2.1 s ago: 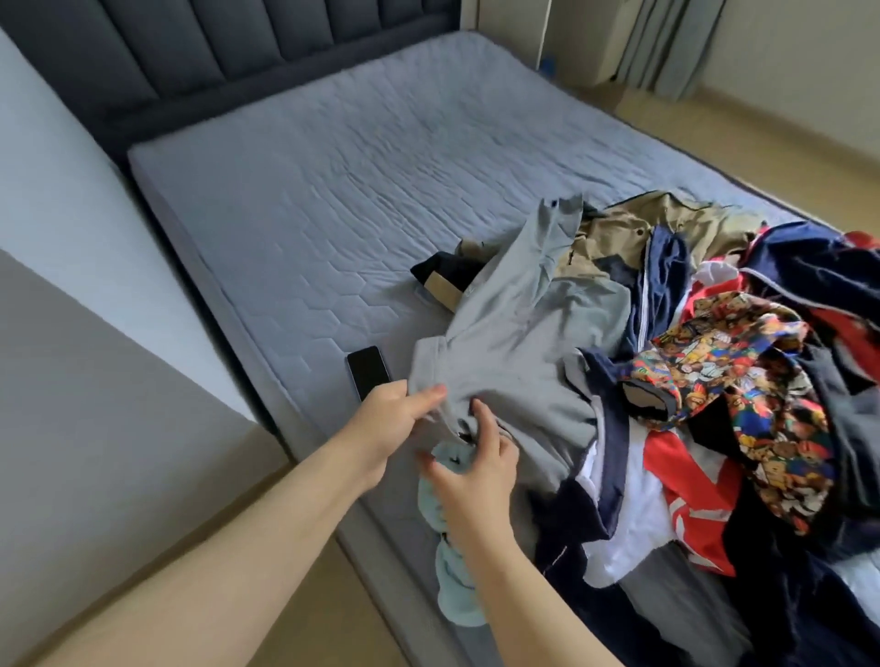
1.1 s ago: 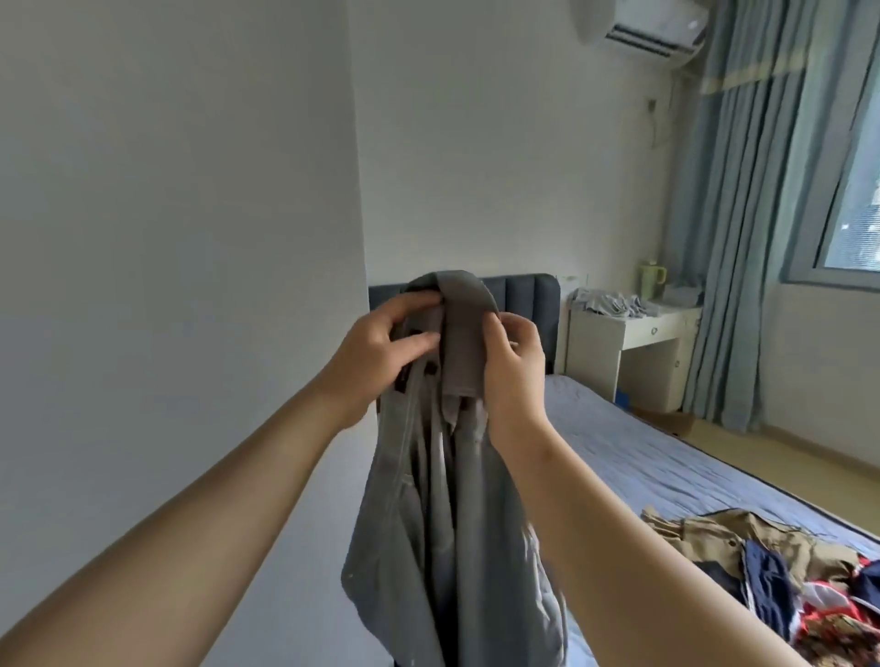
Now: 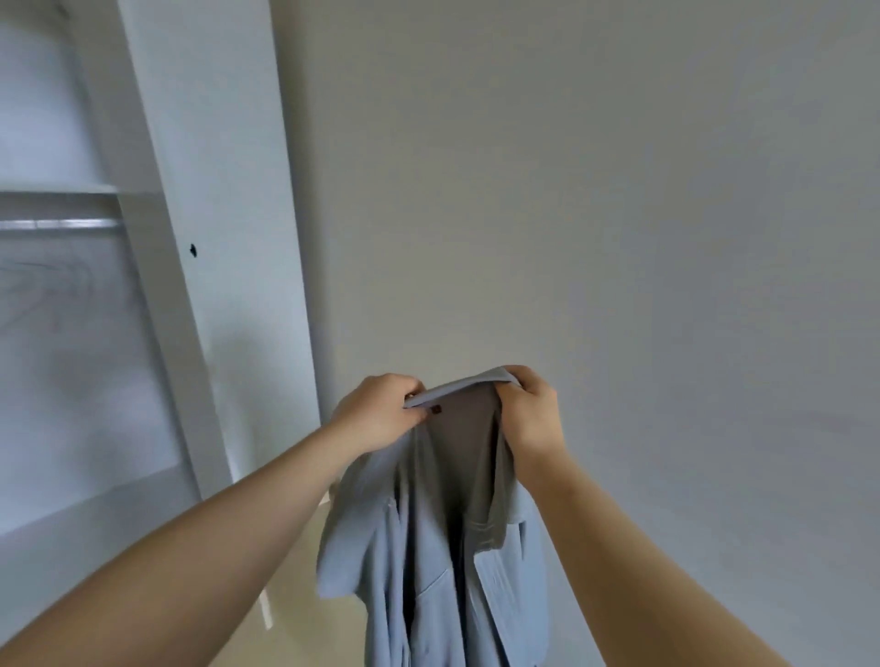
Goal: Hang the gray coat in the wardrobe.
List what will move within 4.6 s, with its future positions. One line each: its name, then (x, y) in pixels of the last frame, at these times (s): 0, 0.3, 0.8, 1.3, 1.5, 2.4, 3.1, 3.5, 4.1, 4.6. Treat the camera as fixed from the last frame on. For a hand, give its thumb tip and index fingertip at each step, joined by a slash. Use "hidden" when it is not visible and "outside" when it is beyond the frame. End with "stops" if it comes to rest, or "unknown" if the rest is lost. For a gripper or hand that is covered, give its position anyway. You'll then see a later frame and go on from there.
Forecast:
gray coat: (440, 529) (362, 511) (74, 486) outside outside outside outside outside outside outside
left hand: (420, 406)/(421, 410) (251, 393)/(260, 401) (16, 370)/(16, 376) outside outside outside outside outside outside outside
right hand: (496, 383)/(477, 375) (411, 363)/(395, 357) (149, 336)/(151, 358) outside outside outside outside outside outside outside

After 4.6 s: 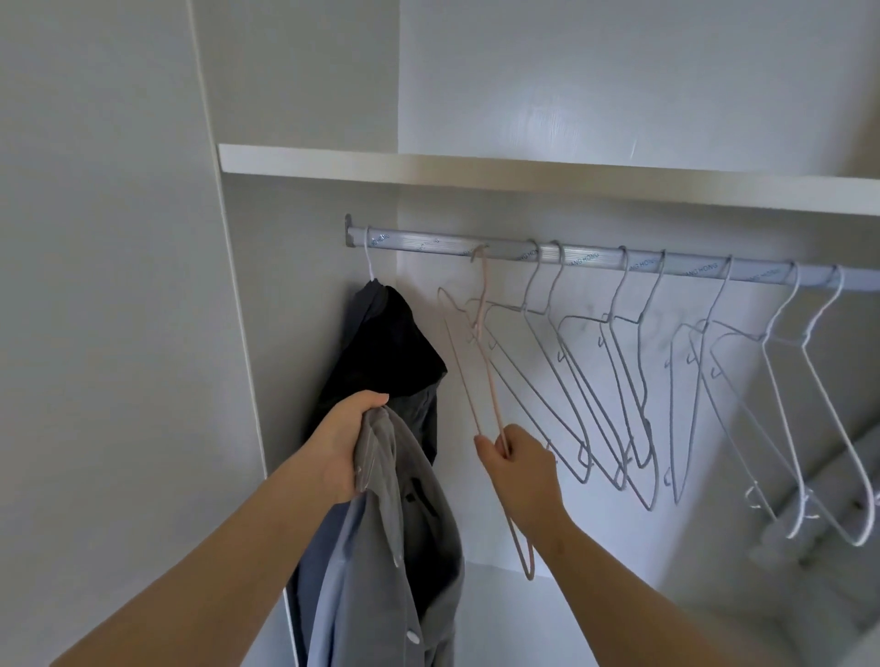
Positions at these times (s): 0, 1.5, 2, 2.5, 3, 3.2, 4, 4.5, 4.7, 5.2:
gray coat: (389, 550) outside outside outside outside outside outside outside outside outside
pink hanger: (488, 392) outside outside outside outside outside (504, 499) (519, 632) (554, 623) (610, 582)
left hand: (394, 398)/(400, 426) outside (320, 617)/(332, 642) outside outside outside (371, 517)/(362, 561) (453, 585)/(413, 606) (492, 579)/(434, 591) (551, 638)/(520, 634)
right hand: (476, 433)/(497, 460) outside outside outside outside outside outside outside outside outside

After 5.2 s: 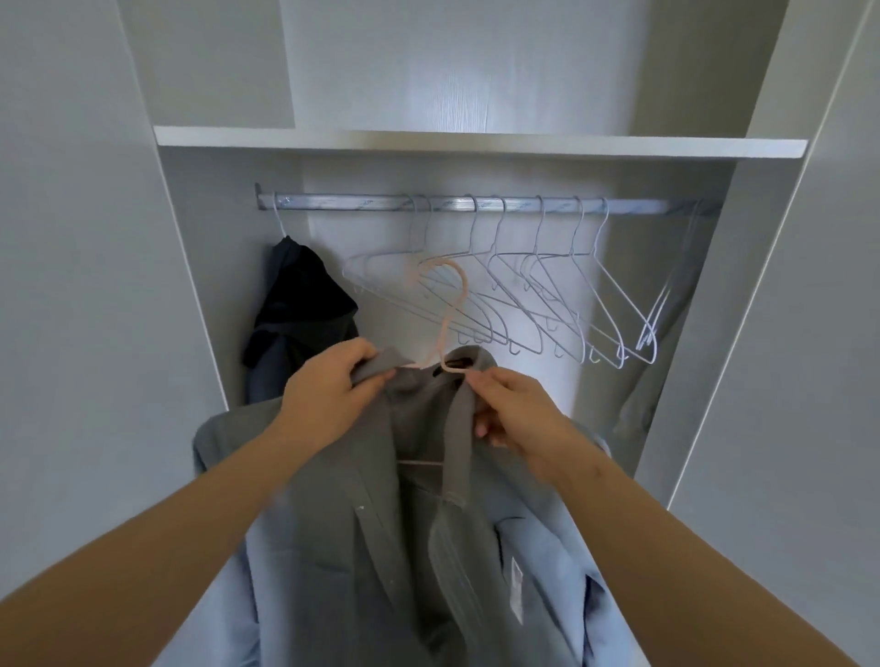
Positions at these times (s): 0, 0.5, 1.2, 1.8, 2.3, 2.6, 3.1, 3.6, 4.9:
gray coat: (406, 529) (398, 524) (418, 529) (419, 538) (419, 545) (403, 533) (382, 531) (389, 530) (440, 466)
pink hanger: (440, 371) (420, 361) (423, 381) (429, 389) (415, 403) (397, 376) (410, 399) (397, 375) (426, 333)
left hand: (387, 367)/(372, 368) (367, 354)/(358, 362) (360, 367)/(355, 394) (380, 387)/(383, 382) (398, 415)/(404, 401) (387, 371)/(389, 373) (400, 381)/(393, 381) (386, 372)/(387, 369) (361, 330)/(375, 325)
right hand: (467, 371)/(467, 392) (467, 364)/(465, 388) (465, 381)/(461, 400) (471, 390)/(463, 405) (456, 401)/(449, 415) (505, 414)/(510, 371) (490, 377)/(480, 380) (456, 357)/(463, 406) (461, 374)/(457, 382)

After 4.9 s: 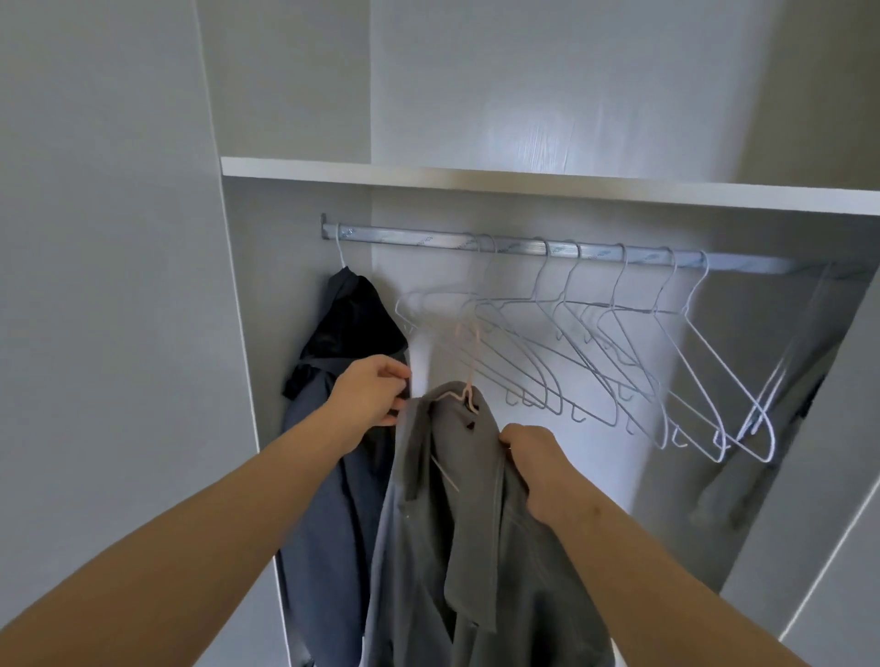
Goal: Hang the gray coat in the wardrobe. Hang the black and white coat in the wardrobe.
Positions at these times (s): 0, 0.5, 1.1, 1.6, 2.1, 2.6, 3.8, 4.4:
gray coat: (467, 543) (431, 393) (392, 376) (388, 409) (388, 409) (388, 409) hidden hidden
pink hanger: (465, 396) (406, 258) (389, 247) (388, 254) (388, 254) hidden hidden hidden
left hand: (396, 377)/(411, 373) (365, 294)/(373, 288) (363, 292)/(371, 286) (368, 318)/(376, 315) (472, 473)/(483, 470) outside unknown
right hand: (503, 441)/(497, 451) (426, 301)/(415, 307) (398, 296)/(391, 298) (400, 334)/(396, 334) (501, 492)/(495, 491) outside unknown

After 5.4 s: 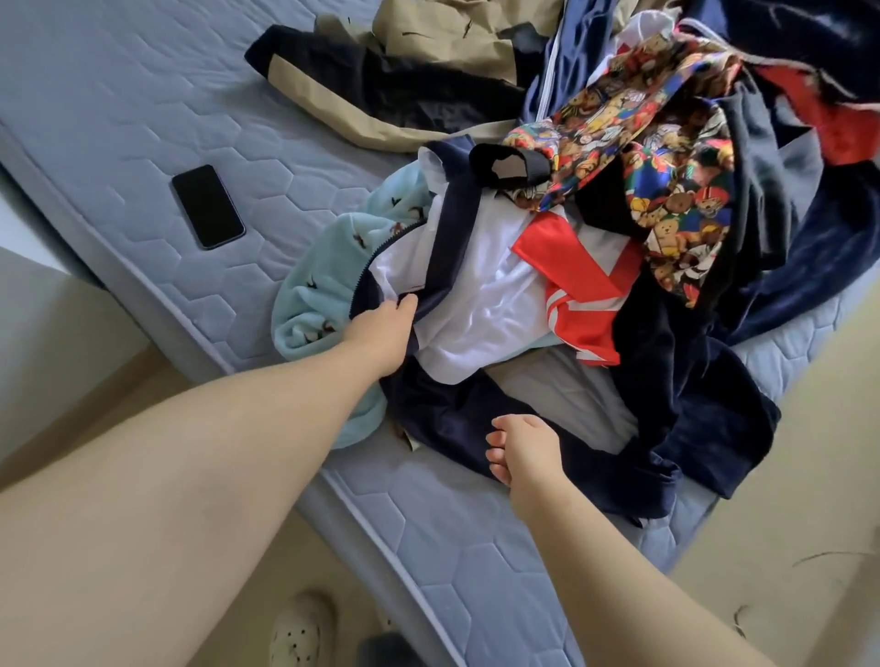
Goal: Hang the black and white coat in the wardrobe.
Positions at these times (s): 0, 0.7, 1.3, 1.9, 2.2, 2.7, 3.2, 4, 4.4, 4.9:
black and white coat: (461, 303) (475, 295) (423, 276) hidden hidden hidden hidden hidden hidden hidden
left hand: (388, 332)/(407, 303) (390, 347)/(393, 349) unknown
right hand: (497, 430)/(493, 426) (412, 282)/(419, 303) unknown

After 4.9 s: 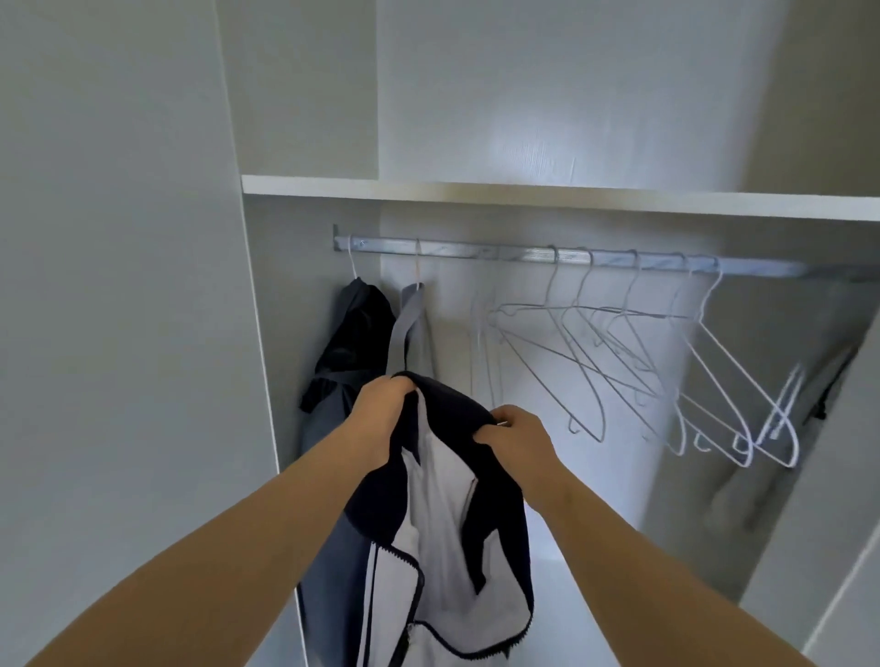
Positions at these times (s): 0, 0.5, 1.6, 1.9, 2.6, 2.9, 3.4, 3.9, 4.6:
black and white coat: (440, 523) (402, 453) (408, 477) (406, 525) (632, 652) (672, 665) (611, 623) (531, 599) outside
white wire hanger: (478, 344) (479, 335) (454, 359) (473, 400) (629, 503) (724, 521) (740, 556) (680, 575) (683, 542)
left hand: (410, 390)/(412, 394) (397, 350)/(397, 359) (394, 370)/(402, 379) (401, 399)/(410, 393) (598, 473)/(640, 471) (601, 447)/(590, 427) (573, 434)/(594, 449) (576, 434)/(578, 426) (706, 509)/(658, 462)
right hand: (477, 436)/(475, 425) (467, 377)/(486, 349) (466, 376)/(461, 381) (501, 440)/(502, 454) (685, 554)/(707, 569) (758, 553)/(842, 590) (818, 512)/outside (716, 524)/(794, 588) (729, 486)/(737, 519)

